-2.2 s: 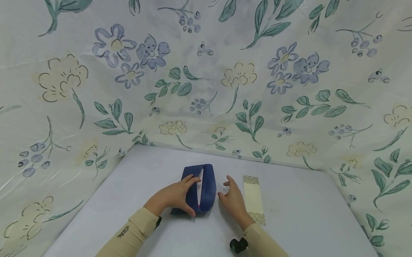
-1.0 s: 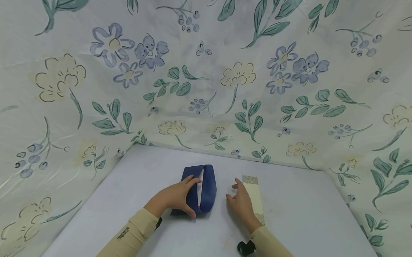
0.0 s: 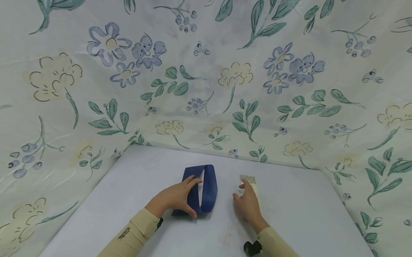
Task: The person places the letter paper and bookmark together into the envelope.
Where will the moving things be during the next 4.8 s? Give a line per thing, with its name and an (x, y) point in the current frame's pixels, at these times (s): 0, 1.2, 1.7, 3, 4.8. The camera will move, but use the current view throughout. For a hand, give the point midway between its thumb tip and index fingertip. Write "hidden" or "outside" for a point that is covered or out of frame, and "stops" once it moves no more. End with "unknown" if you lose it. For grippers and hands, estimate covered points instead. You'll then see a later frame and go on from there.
right hand: (228, 185) (236, 188) (240, 190) (241, 192) (242, 194)

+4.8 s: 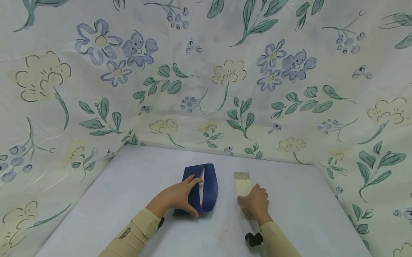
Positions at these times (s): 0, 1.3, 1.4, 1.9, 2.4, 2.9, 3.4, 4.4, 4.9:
cream folded letter paper with patterned ends: (243, 193) (244, 195) (244, 195) (245, 193) (244, 192) (242, 190) (239, 190) (234, 187) (231, 186)
right hand: (237, 191) (238, 185) (239, 185) (240, 183) (239, 181) (236, 180) (233, 179) (228, 176) (225, 175)

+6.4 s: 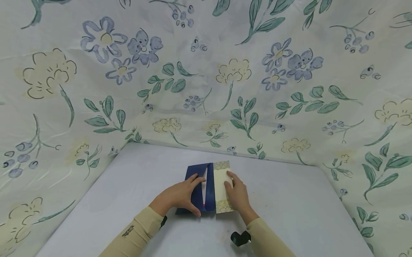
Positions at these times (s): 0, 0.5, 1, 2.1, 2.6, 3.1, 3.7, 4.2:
cream folded letter paper with patterned ends: (222, 187) (220, 188) (219, 187) (218, 187) (215, 187) (214, 187) stops
right hand: (216, 176) (214, 176) (214, 176) (211, 176) (210, 176) (208, 176) stops

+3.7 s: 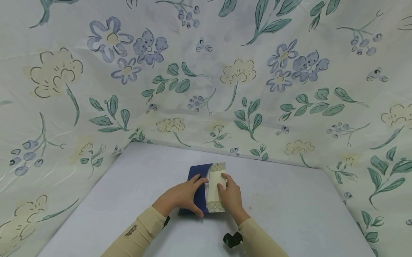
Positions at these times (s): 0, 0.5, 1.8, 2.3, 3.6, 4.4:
cream folded letter paper with patterned ends: (216, 187) (215, 187) (213, 187) (212, 188) (207, 188) hidden

